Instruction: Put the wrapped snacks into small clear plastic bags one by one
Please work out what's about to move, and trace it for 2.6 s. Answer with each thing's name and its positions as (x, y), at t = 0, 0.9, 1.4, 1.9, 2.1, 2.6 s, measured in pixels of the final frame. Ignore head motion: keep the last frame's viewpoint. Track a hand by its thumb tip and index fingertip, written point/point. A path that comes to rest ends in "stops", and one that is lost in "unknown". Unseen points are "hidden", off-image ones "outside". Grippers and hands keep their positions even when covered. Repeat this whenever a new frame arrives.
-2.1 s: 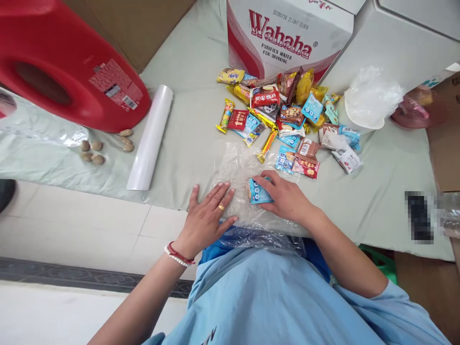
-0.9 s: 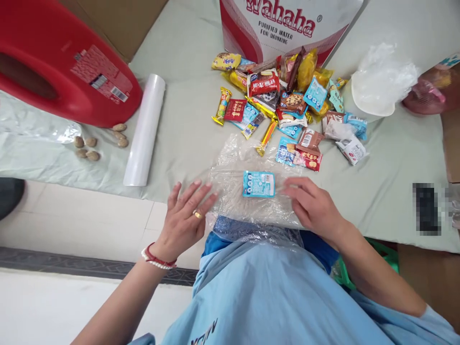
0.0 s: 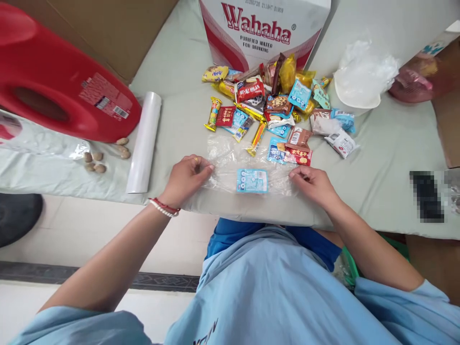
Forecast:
clear plastic bag: (250, 171) (248, 177) (246, 178) (248, 182) (250, 183) (260, 185)
left hand: (211, 168)/(210, 168) (247, 183)/(249, 181) (242, 182)/(244, 180) unknown
right hand: (290, 176)/(289, 178) (252, 162)/(250, 167) (254, 192)/(247, 196) (255, 195)/(247, 198) (256, 194)/(247, 197) (271, 183)/(263, 179)

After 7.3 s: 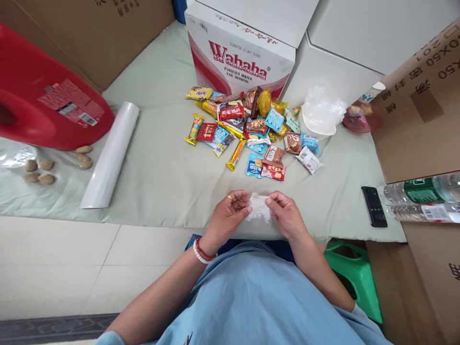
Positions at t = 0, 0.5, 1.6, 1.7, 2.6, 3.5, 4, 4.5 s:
clear plastic bag: (259, 208) (272, 211) (245, 199) (250, 195) (250, 195) (269, 198) (268, 193) (277, 196)
left hand: (254, 208)/(247, 196) (260, 224)/(262, 212) (209, 185)/(215, 193) (209, 189)/(212, 192) (212, 179)/(209, 171) (230, 184)/(226, 193) (251, 169)/(246, 168) (263, 177)/(262, 180)
right hand: (267, 199)/(268, 205) (277, 195)/(279, 199) (280, 197)/(280, 195) (289, 198)/(289, 198) (297, 205)/(288, 211) (316, 202)/(308, 208) (307, 184)/(307, 188) (325, 188)/(316, 188)

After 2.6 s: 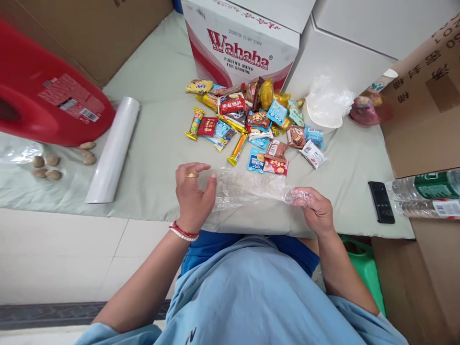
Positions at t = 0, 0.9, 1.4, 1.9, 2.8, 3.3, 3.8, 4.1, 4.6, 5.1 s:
clear plastic bag: (252, 190) (271, 193) (270, 188) (279, 191) (275, 204) (284, 205) (283, 209) (262, 202) (251, 202) (247, 203)
left hand: (213, 174)/(209, 166) (230, 178)/(227, 187) (252, 164)/(248, 163) (265, 172)/(264, 174) (263, 192)/(257, 182) (252, 212)/(258, 200) (245, 223)/(252, 194) (220, 208)/(227, 188) (234, 178)/(236, 186) (232, 201)/(238, 185)
right hand: (299, 200)/(290, 206) (320, 197)/(311, 204) (310, 179)/(310, 183) (329, 183)/(319, 183) (292, 205)/(284, 205) (323, 223)/(317, 227) (288, 200)/(277, 203) (236, 226)/(224, 212) (224, 229)/(216, 211) (288, 214)/(279, 213)

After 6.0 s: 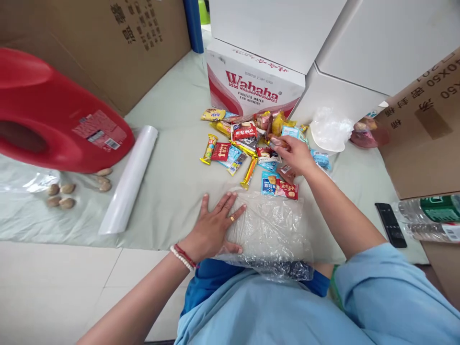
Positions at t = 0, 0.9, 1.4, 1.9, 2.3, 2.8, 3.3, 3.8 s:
light blue snack packet: (281, 157) (264, 228) (266, 234) (315, 205) stops
orange-brown cookie packet: (268, 165) (271, 238) (262, 223) (267, 229) (266, 220) (258, 228) stops

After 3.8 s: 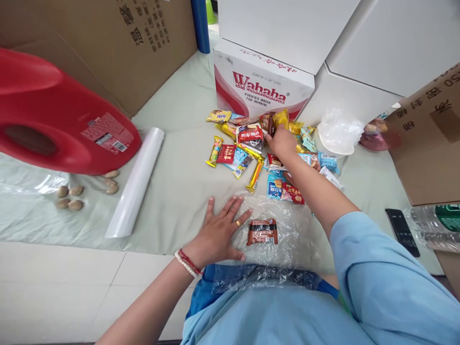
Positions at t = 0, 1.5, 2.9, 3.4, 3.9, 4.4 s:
dark brown snack packet: (268, 125) (260, 233) (257, 227) (261, 232) (264, 230) (267, 234)
right hand: (265, 132)/(277, 130) (266, 242)/(260, 221) (262, 238)/(257, 216) (265, 240)/(260, 216) (265, 237)/(262, 221) (269, 243)/(266, 215)

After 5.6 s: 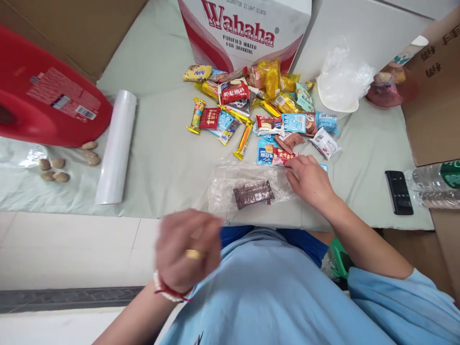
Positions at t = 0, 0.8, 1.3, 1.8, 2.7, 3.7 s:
clear plastic bag: (250, 189) (251, 187) (252, 194) (253, 200) (261, 194) (256, 191)
dark brown snack packet: (253, 194) (253, 195) (248, 197) (250, 197) (263, 195) (256, 193)
left hand: (209, 221)/(220, 212) (249, 199)/(254, 189) (245, 197)/(246, 203) unknown
right hand: (286, 173)/(282, 168) (258, 175)/(259, 170) (257, 206)/(250, 205) (248, 215)/(238, 218) (271, 195)/(263, 190) (266, 191)/(260, 191)

